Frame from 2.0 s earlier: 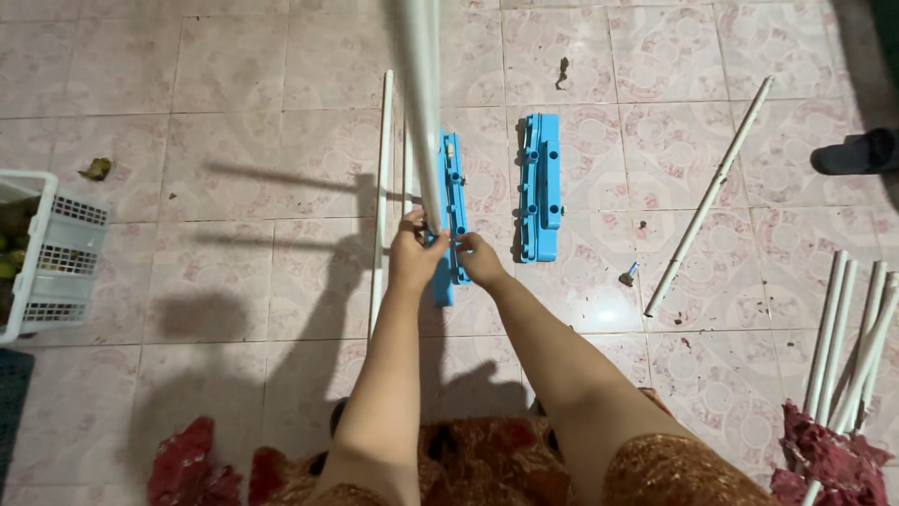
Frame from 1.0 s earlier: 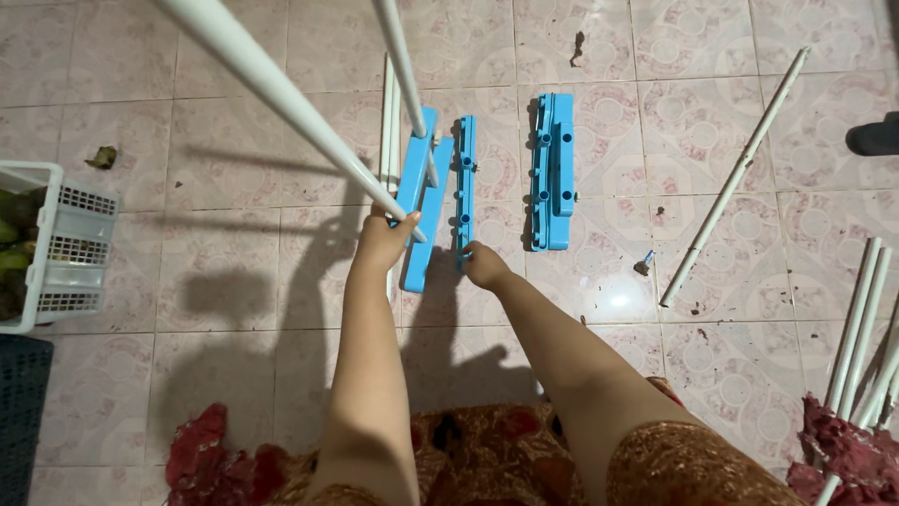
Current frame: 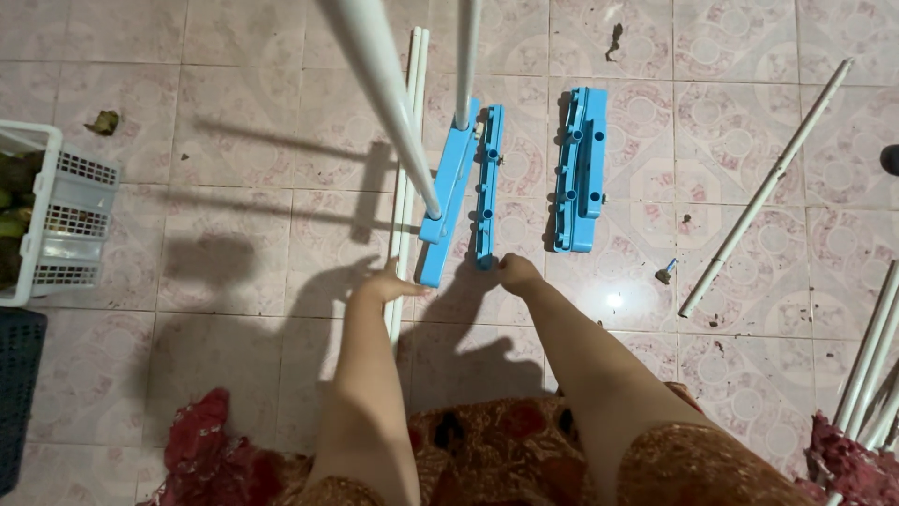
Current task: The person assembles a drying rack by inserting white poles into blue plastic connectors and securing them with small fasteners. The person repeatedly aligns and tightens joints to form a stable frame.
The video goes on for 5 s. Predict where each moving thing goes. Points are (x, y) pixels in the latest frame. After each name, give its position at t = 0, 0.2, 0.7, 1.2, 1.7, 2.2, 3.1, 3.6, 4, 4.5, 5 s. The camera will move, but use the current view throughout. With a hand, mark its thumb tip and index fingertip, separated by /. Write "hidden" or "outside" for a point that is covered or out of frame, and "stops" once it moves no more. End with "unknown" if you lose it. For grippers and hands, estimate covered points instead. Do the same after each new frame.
long white pole: (403, 176) (390, 196) (398, 165) (162, 86) (525, 182) outside (649, 116) (671, 78) (683, 73) (692, 82) (678, 145)
long white pole: (413, 190) (402, 197) (409, 160) (182, 83) (525, 166) outside (570, 121) (567, 103) (562, 101) (560, 126) (562, 141)
ribbed blue plastic connector: (569, 169) (569, 169) (569, 169) (569, 169) (569, 169) (569, 169) (575, 165) (525, 169) stops
short blue bar with holes and knob: (594, 167) (594, 167) (594, 167) (594, 167) (594, 167) (594, 167) (594, 167) (594, 167) (587, 173) (537, 240) (536, 243)
left hand: (432, 291)/(393, 252) (424, 286)/(391, 265) (400, 308)/(374, 298) (299, 197)/(267, 185) (29, 140)/(59, 161) (705, 324)/(676, 306) (519, 265)/(510, 256) (513, 262)/(501, 252) (514, 256)/(501, 252) (520, 257)/(503, 254) (505, 268)/(494, 261)
right hand: (491, 265)/(500, 263) (512, 254)/(518, 251) (532, 258)/(534, 255) (534, 258)/(532, 256) (722, 184)/(713, 167) (716, 240)/(750, 227) (524, 260)/(538, 241) (546, 234)/(550, 223) (568, 226)/(569, 208) (535, 281)/(551, 272) (541, 236)/(544, 235)

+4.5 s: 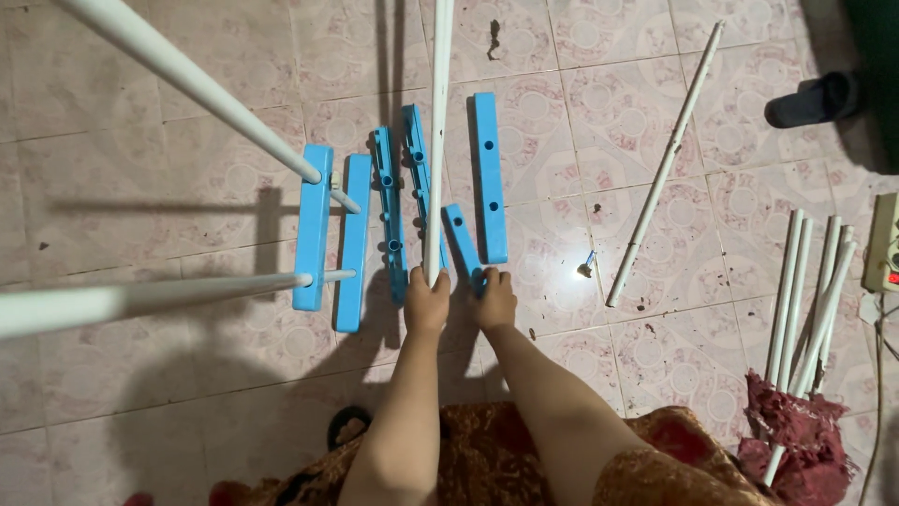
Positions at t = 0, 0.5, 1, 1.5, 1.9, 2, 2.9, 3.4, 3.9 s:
long white pole: (440, 126) (495, 154) (499, 176) (528, 171) (551, 167) (554, 157) (538, 192) (515, 191) (519, 186)
long white pole: (435, 148) (447, 160) (428, 178) (432, 191) (437, 185) (436, 190) (445, 221) stops
short blue bar with holes and knob: (465, 249) (461, 253) (466, 253) (481, 244) (488, 226) (485, 216) (493, 256) stops
left hand: (445, 271)/(430, 270) (435, 284)/(426, 278) (423, 304)/(420, 301) (441, 309)/(429, 292) (447, 301)/(427, 284) (451, 282)/(433, 265) (372, 285)/(342, 282) (345, 261)/(331, 265) (352, 263)/(348, 261)
right hand: (471, 288)/(485, 277) (463, 246)/(467, 244) (477, 296)/(494, 291) (490, 284)/(505, 285) (490, 271)/(506, 273) (486, 264)/(504, 266) (491, 295)/(510, 300) (492, 301)/(510, 302) (496, 302)/(511, 300)

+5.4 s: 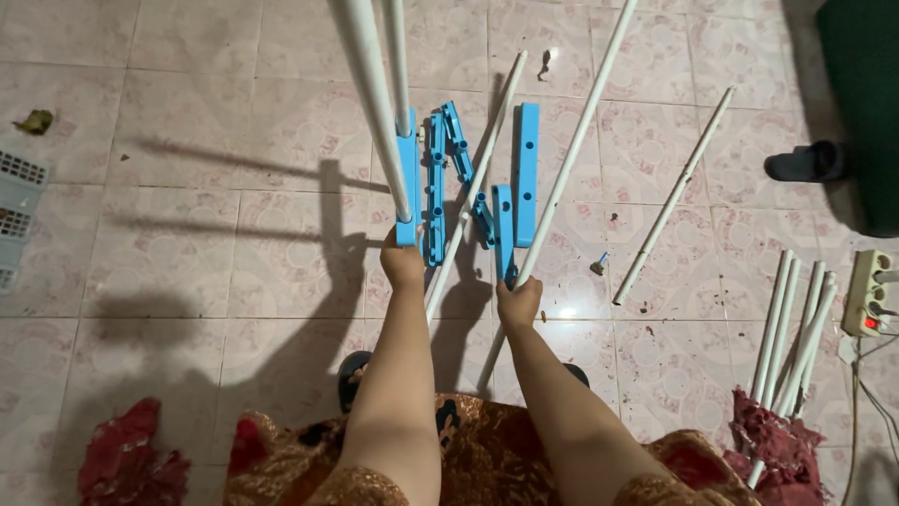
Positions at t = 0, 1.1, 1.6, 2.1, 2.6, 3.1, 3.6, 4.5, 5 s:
rack frame of two white poles and blue bars: (405, 183) (421, 266) stops
long white pole: (566, 169) (692, 220) (699, 250) (717, 214) (554, 179) (810, 259) outside (806, 346) (710, 300)
short blue bar with holes and knob: (504, 235) (650, 155) (597, 196) (568, 212) (523, 358) (509, 313) (500, 297) (516, 293) (529, 291)
left hand: (417, 227)/(412, 224) (553, 234)/(549, 208) (517, 289)/(525, 260) (439, 247)/(514, 285) (531, 360)/(551, 349) (505, 298)/(520, 299) (496, 287)/(507, 279) (504, 291)/(521, 279) (524, 296)/(531, 296)
right hand: (499, 280)/(511, 287) (606, 243)/(641, 252) (580, 308)/(617, 305) (609, 302)/(644, 278) (602, 347)/(606, 318) (724, 287)/(725, 291) (813, 344)/(774, 359) (662, 343)/(657, 370) (572, 362)/(594, 375)

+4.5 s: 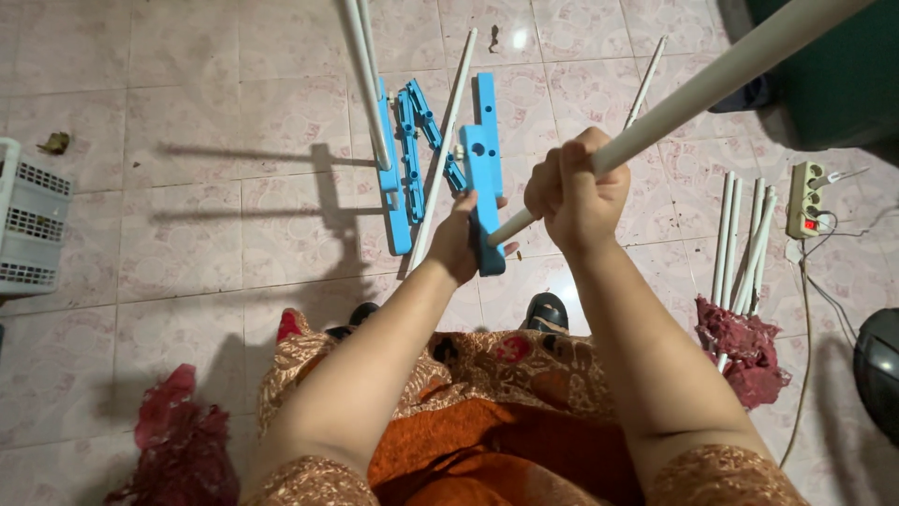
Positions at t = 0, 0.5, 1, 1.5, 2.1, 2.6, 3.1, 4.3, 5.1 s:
long white pole: (667, 115) (612, 123) (519, 112) (502, 93) (555, 95) (671, 110) (702, 95) (651, 128) (618, 123)
short blue bar with holes and knob: (483, 197) (499, 204) (481, 210) (472, 166) (478, 165) (454, 180) (465, 190) (498, 190) (572, 225)
left hand: (472, 193)/(487, 187) (493, 206)/(501, 211) (487, 199)/(494, 204) (465, 161)/(477, 163) (483, 164)/(484, 164) (465, 192)/(442, 168) (470, 197)/(475, 190) (495, 208)/(499, 175) (498, 216)/(491, 203)
right hand: (574, 147)/(577, 177) (522, 206)/(541, 213) (473, 212)/(480, 217) (473, 206)/(470, 179) (514, 170)/(512, 136) (663, 103)/(699, 51) (721, 87)/(776, 45) (549, 145)/(554, 126) (558, 185)/(556, 169)

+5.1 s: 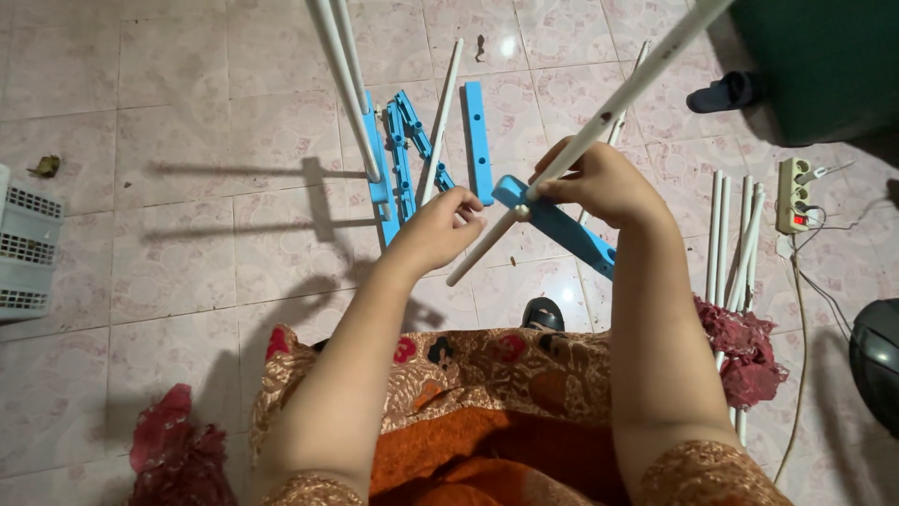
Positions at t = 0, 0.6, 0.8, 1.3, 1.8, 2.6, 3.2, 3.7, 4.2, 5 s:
long white pole: (597, 126) (573, 110) (584, 121) (576, 106) (463, 122) (431, 56) (407, 16) (442, 20) (447, 24) outside
short blue bar with holes and knob: (558, 228) (539, 234) (545, 229) (520, 226) (464, 268) (445, 172) (451, 123) (466, 126) (467, 132) (483, 167)
long blue bar with holes: (478, 143) (478, 143) (478, 143) (478, 143) (478, 143) (478, 143) (479, 121) (479, 152) (475, 165) (474, 189)
left hand: (485, 221)/(478, 209) (494, 226)/(488, 214) (490, 237)/(482, 218) (495, 226)/(478, 199) (479, 206)/(476, 187) (469, 109)/(449, 103) (464, 72)/(450, 72) (479, 77)/(463, 78) (476, 83)/(461, 88) (499, 127)/(482, 122)
right hand: (541, 189)/(539, 173) (512, 196)/(514, 178) (526, 176)/(535, 156) (520, 169)/(533, 154) (455, 194)/(471, 184) (481, 246)/(488, 235) (460, 220)/(462, 208) (461, 228)/(485, 226) (485, 213)/(481, 199) outside

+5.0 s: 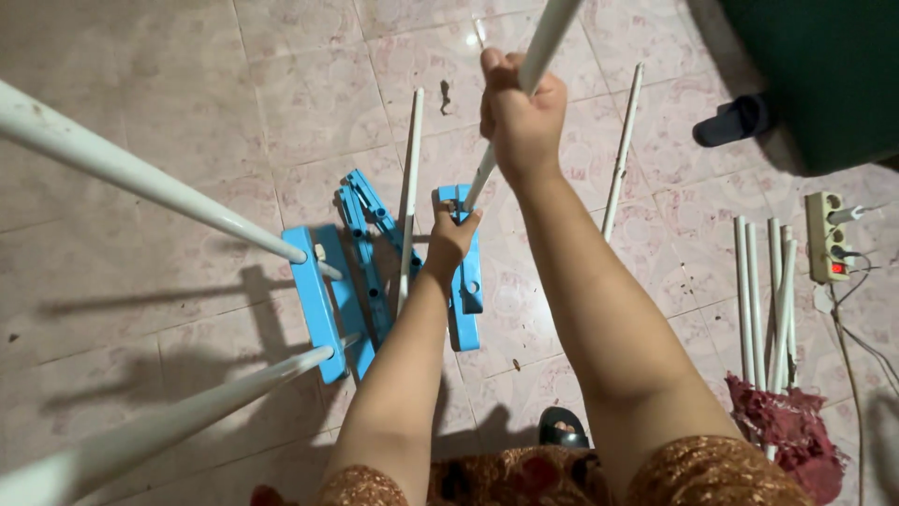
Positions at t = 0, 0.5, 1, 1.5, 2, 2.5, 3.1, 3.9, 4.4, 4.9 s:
rack frame of two white poles and blue bars: (315, 304) (315, 304) (315, 304) (315, 304) (315, 304) (346, 278) (378, 275) (407, 258) (368, 266) (347, 267)
long white pole: (523, 91) (527, 86) (531, 69) (501, 278) (172, 469) (115, 300) (266, 227) (296, 211) (379, 199) (392, 188)
short blue bar with holes and knob: (469, 253) (480, 253) (520, 271) (521, 418) outside (261, 466) (313, 349) (363, 345) (391, 348) (353, 322)
long blue bar with holes: (462, 274) (465, 275) (502, 314) (530, 460) outside (301, 474) (341, 379) (383, 367) (411, 382) (419, 370)
left hand: (480, 210)/(462, 203) (487, 198)/(476, 183) (538, 176)/(527, 164) (557, 322)/(527, 267) outside/(285, 443) (230, 375)/(240, 347) (287, 312)/(277, 305) (342, 301)/(337, 295) (409, 315)/(360, 286) (363, 294)/(359, 295)
right hand: (494, 54)/(501, 101) (488, 64)/(503, 114) (637, 154)/(629, 125) (589, 298)/(583, 283) (434, 303)/(435, 283) (351, 292)/(355, 264) (425, 275)/(429, 257) (438, 295)/(441, 293) (390, 310)/(392, 308) (368, 313)/(370, 309)

